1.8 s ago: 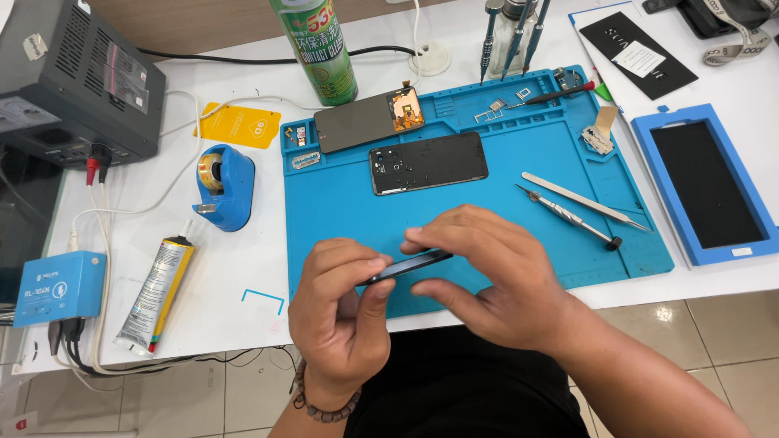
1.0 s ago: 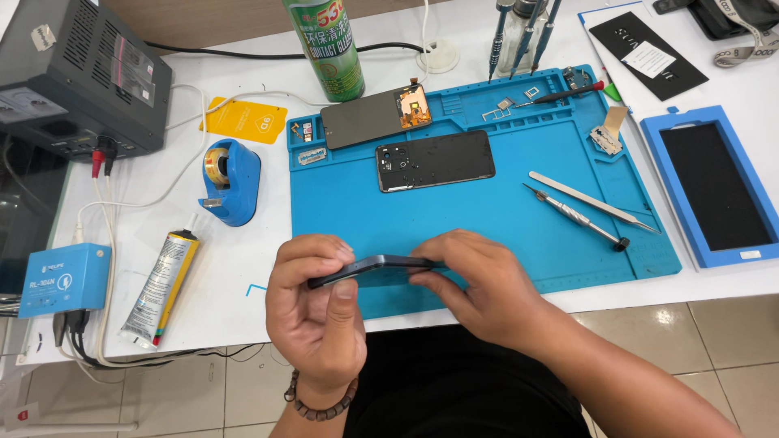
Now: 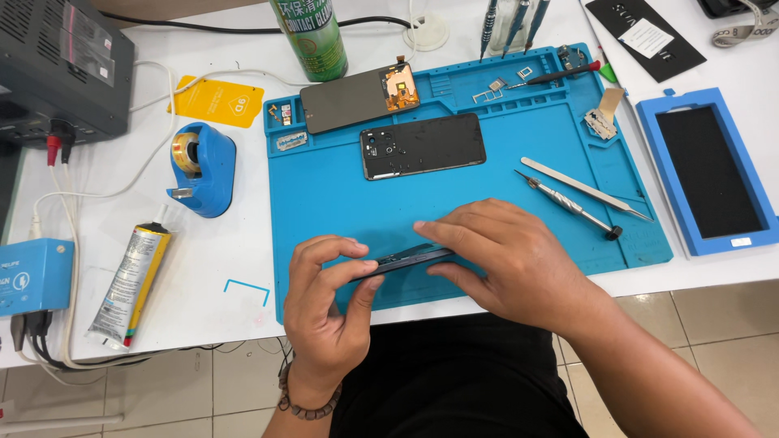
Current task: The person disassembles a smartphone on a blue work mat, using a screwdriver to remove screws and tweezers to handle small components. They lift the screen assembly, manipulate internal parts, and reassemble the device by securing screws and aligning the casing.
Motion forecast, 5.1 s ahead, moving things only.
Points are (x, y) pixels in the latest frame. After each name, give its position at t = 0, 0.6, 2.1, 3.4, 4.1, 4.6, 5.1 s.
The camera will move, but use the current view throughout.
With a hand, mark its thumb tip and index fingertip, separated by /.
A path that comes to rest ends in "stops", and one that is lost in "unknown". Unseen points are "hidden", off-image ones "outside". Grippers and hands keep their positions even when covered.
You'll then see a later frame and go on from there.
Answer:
opened smartphone body: (409, 259) (412, 259) (405, 219) (425, 217) (439, 228) stops
silver precision screwdriver: (570, 204) (570, 204) (570, 204) (570, 204) (570, 204) (588, 205) (610, 187)
left hand: (374, 274)/(375, 268) (339, 260)/(358, 226) (351, 248)/(358, 239) (397, 240)/(379, 203) (398, 247)/(379, 183) (427, 158)/(425, 169) (444, 175)/(443, 173)
right hand: (430, 263)/(421, 240) (450, 271)/(439, 257) (478, 237)/(472, 237) (453, 268)/(456, 188) (518, 232)/(539, 178) (602, 211)/(613, 210) (633, 168)/(644, 169)

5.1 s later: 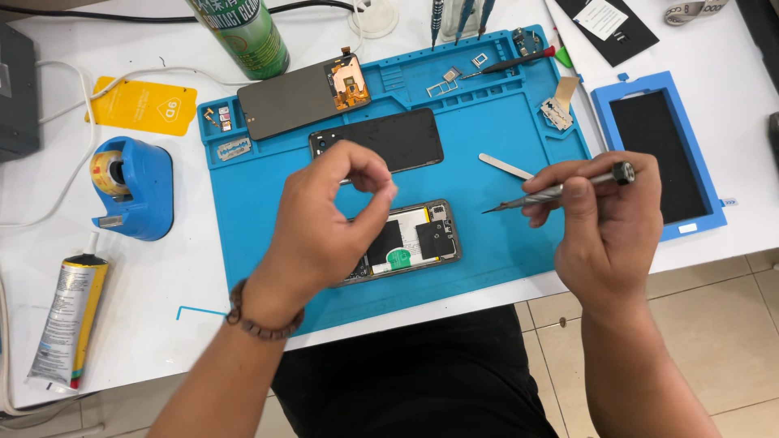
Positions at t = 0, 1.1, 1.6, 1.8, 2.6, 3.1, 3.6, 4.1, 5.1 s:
silver precision screwdriver: (557, 191) (494, 238) (456, 191) (448, 188) (444, 184) (433, 193) (449, 185) (442, 184) (454, 184)
left hand: (388, 190)/(386, 188) (393, 237)/(370, 213) (437, 238)/(437, 191) (437, 237)/(432, 186) (343, 172)/(347, 153) (353, 159)/(355, 158) (352, 151)/(353, 152) (338, 151)/(343, 146) (345, 148)/(341, 122)
right hand: (577, 177)/(588, 176) (485, 240)/(543, 216) (448, 206)/(451, 178) (446, 200)/(442, 174) (426, 192)/(435, 168) (418, 197)/(420, 166) (412, 194)/(431, 159) (436, 193)/(429, 165) (435, 192)/(431, 157)

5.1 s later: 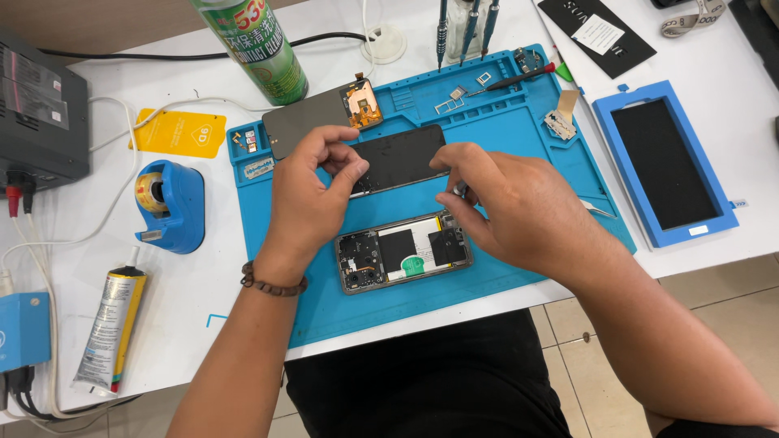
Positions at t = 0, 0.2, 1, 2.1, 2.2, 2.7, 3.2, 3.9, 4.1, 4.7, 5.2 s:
silver precision screwdriver: (463, 189) (495, 184) (509, 223) (484, 208) (481, 206) (475, 207) (469, 216) (475, 213) (479, 212) (473, 209) (474, 208)
left hand: (362, 163)/(359, 139) (372, 189)/(362, 161) (396, 228)/(383, 216) (467, 261)/(462, 214) (468, 261)/(461, 211) (463, 257)/(454, 209) (358, 175)/(361, 170) (357, 176)/(362, 173) (362, 177)/(369, 177) (359, 170)/(361, 176) (355, 180)/(352, 165)
right hand: (446, 199)/(441, 167) (477, 194)/(501, 150) (493, 233)/(545, 197) (475, 224)/(478, 199) (473, 223)/(473, 197) (463, 223)/(470, 198) (446, 225)/(461, 198) (460, 215)/(461, 197) (450, 212)/(464, 194) (449, 213)/(456, 190) (462, 211)/(460, 195)

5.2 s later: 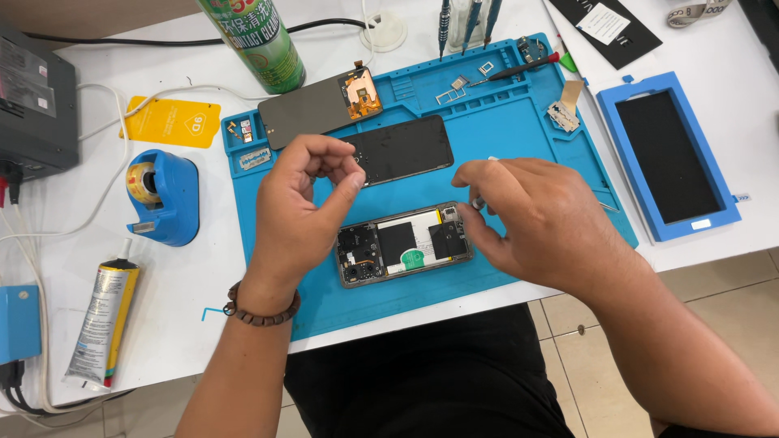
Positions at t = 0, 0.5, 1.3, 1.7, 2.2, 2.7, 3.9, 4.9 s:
silver precision screwdriver: (478, 201) (488, 188) (435, 207) (431, 215) (425, 215) (428, 216) (422, 208) (427, 212)
left hand: (356, 171)/(353, 155) (348, 171)/(332, 138) (351, 187)/(333, 162) (360, 191)/(343, 169) (359, 193)/(340, 172) stops
right hand: (466, 204)/(465, 187) (472, 192)/(471, 160) (370, 205)/(416, 207) (374, 212)/(415, 230) (376, 205)/(410, 230) (379, 205)/(417, 233) (402, 211)/(385, 208) (384, 207)/(378, 221)

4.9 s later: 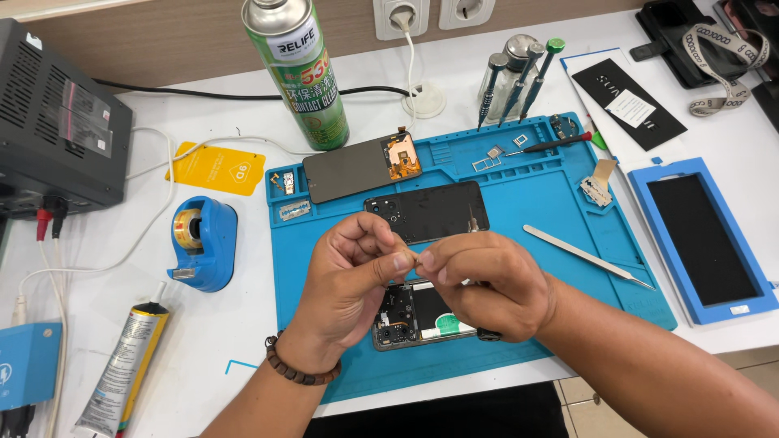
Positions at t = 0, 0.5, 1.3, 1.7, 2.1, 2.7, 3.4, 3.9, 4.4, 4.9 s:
silver precision screwdriver: (482, 286) (481, 233) (491, 282) (470, 273) (470, 275) (474, 270) (471, 274) (473, 271) (511, 238) (492, 260)
left hand: (410, 257)/(390, 241) (408, 250)/(387, 238) (401, 237)/(382, 220) (407, 242)/(385, 223) (408, 243)/(386, 227) (412, 246)/(386, 228) (414, 249)/(381, 238) (419, 249)/(386, 235) (424, 253)/(395, 227) (421, 255)/(398, 234)
right hand: (437, 276)/(432, 290) (426, 264)/(425, 289) (433, 241)/(471, 275) (426, 236)/(416, 227) (426, 238)/(416, 236) (436, 240)/(423, 244) (438, 241)/(422, 253) (447, 241)/(439, 252) (464, 208)/(459, 219) (442, 242)/(432, 246)

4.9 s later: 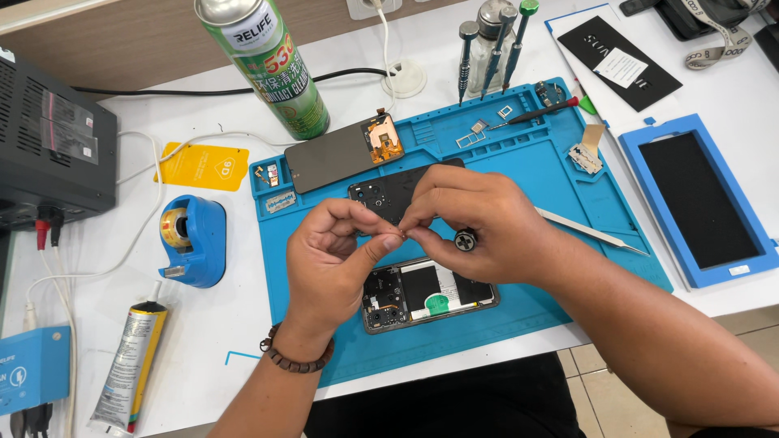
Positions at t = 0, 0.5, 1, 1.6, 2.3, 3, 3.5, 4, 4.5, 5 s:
silver precision screwdriver: (465, 240) (464, 238) (454, 237) (495, 169) (567, 149) (569, 255) (573, 253) (573, 256) (575, 264) (516, 233)
left hand: (399, 239)/(374, 220) (402, 241)/(365, 233) (402, 241)/(361, 244) (396, 232)/(369, 217) (370, 232)/(362, 215) (422, 282)/(392, 264) (442, 289)/(412, 274) (445, 285)/(418, 272) (451, 279)/(421, 270) (498, 288)/(488, 234)
right hand: (415, 225)/(403, 229) (410, 227)/(400, 232) (413, 231)/(408, 234) (472, 158)/(479, 173) (529, 114)/(540, 124) (557, 262)/(626, 190) (549, 256)/(633, 206) (547, 265)/(617, 218) (555, 281)/(617, 261) (508, 244)/(514, 230)

